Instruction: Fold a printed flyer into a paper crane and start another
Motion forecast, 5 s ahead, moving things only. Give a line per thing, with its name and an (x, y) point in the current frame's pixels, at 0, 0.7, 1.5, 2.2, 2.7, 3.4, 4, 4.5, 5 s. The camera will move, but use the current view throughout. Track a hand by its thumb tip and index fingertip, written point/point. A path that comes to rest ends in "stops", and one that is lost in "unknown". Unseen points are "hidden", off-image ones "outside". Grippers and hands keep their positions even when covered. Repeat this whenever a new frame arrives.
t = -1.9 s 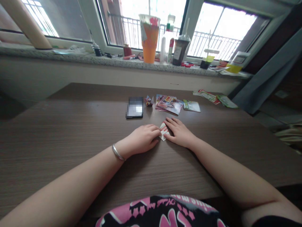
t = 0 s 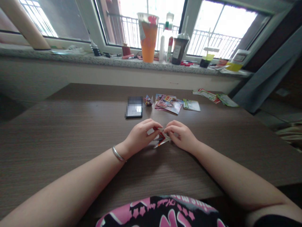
partly folded printed paper crane: (162, 138) (163, 138) (164, 137) (164, 139) (164, 139) (163, 139) (163, 139) (163, 137) (165, 129)
left hand: (160, 131)/(162, 130) (161, 131)/(161, 132) (164, 133)/(164, 130) (163, 133)/(163, 132) (163, 133)/(163, 132) (164, 133)/(164, 130) (158, 125)/(158, 128) (160, 127)/(160, 130) (167, 142)/(163, 119)
right hand: (169, 132)/(163, 134) (168, 135)/(166, 135) (167, 132)/(167, 134) (165, 132)/(165, 133) (164, 132)/(164, 133) (164, 131)/(165, 131) (165, 132)/(164, 132) (165, 131)/(164, 129) (169, 124)/(171, 120)

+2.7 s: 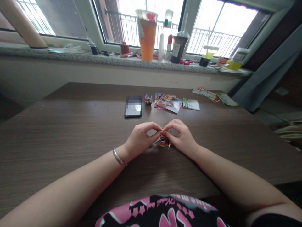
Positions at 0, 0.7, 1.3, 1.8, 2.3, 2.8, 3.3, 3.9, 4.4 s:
partly folded printed paper crane: (163, 139) (162, 139) (162, 138) (162, 137) (164, 129) (162, 134) (160, 133) (164, 129) (163, 130)
left hand: (162, 132)/(162, 132) (163, 132)/(163, 130) (157, 125)/(157, 128) (159, 127)/(159, 129) (166, 141)/(162, 119) (162, 131)/(164, 127) (160, 130)/(161, 124) (161, 143)/(166, 137) (159, 145)/(166, 138)
right hand: (163, 132)/(164, 132) (164, 131)/(164, 131) (164, 132)/(164, 132) (165, 130)/(164, 129) (168, 123)/(170, 119) (165, 128)/(162, 122) (161, 132)/(165, 128) (166, 127)/(165, 126) (161, 128)/(162, 120)

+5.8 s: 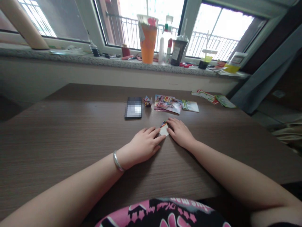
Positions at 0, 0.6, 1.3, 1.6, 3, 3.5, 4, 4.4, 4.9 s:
partly folded printed paper crane: (164, 130) (161, 130) (161, 129) (161, 129) (160, 131) (161, 133) (161, 136) (161, 136) (165, 136)
left hand: (160, 145)/(165, 136) (157, 135)/(157, 135) (157, 132)/(157, 126) (157, 133)/(158, 126) (156, 133)/(158, 133) (157, 136)/(162, 137) (156, 137)/(160, 138) (154, 136)/(154, 138) (160, 140)/(160, 141)
right hand: (167, 128)/(166, 122) (165, 133)/(164, 124) (164, 135)/(161, 126) (164, 131)/(162, 128) (165, 133)/(164, 134) (167, 134)/(162, 137) (167, 135)/(163, 137) (169, 135)/(166, 137) (167, 135)/(167, 134)

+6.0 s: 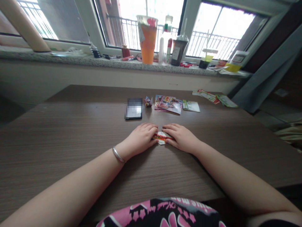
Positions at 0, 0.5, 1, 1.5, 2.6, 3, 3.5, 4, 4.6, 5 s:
left hand: (158, 140)/(158, 133) (159, 141)/(160, 133) (160, 140)/(160, 132) (158, 135)/(160, 135) (158, 143)/(162, 143) (156, 137)/(157, 137) (156, 135)/(156, 131) stops
right hand: (165, 140)/(162, 132) (165, 139)/(163, 133) (169, 135)/(165, 132) (168, 137)/(166, 137) (168, 134)/(164, 131) (168, 133)/(165, 134) (165, 138)/(163, 139) (163, 140)/(163, 138) (163, 139)/(162, 128) (164, 138)/(163, 133)

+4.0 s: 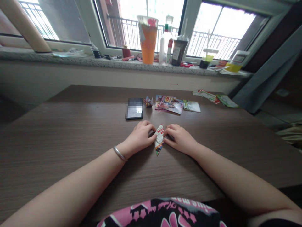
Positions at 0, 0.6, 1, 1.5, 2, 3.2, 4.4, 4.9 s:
left hand: (156, 135)/(156, 132) (157, 137)/(156, 132) (156, 136)/(155, 133) (157, 136)/(161, 137) (156, 137)/(161, 139) (152, 138)/(156, 141) (158, 140)/(162, 139) (159, 140)/(157, 141)
right hand: (163, 140)/(164, 138) (163, 139)/(163, 128) (165, 137)/(163, 133) (166, 137)/(162, 137) (167, 137)/(162, 139) (170, 138)/(166, 140) (167, 137)/(162, 135) (166, 140)/(164, 138)

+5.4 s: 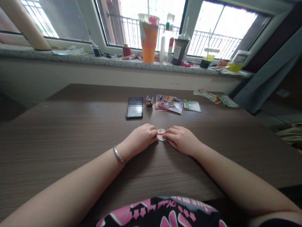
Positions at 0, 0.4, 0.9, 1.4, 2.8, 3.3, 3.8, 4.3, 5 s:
left hand: (159, 138)/(155, 138) (159, 138)/(156, 138) (160, 138)/(158, 136) (159, 137)/(156, 137) (156, 138)/(161, 137) (157, 139)/(160, 138) (158, 139)/(159, 139) (159, 139)/(158, 139) (156, 139)/(162, 139)
right hand: (166, 140)/(163, 138) (164, 141)/(164, 142) (163, 140)/(165, 138) (164, 138)/(166, 139) (165, 135)/(170, 138) (164, 134)/(170, 138) (165, 134)/(170, 137) (165, 134)/(170, 136) (167, 138)/(168, 140)

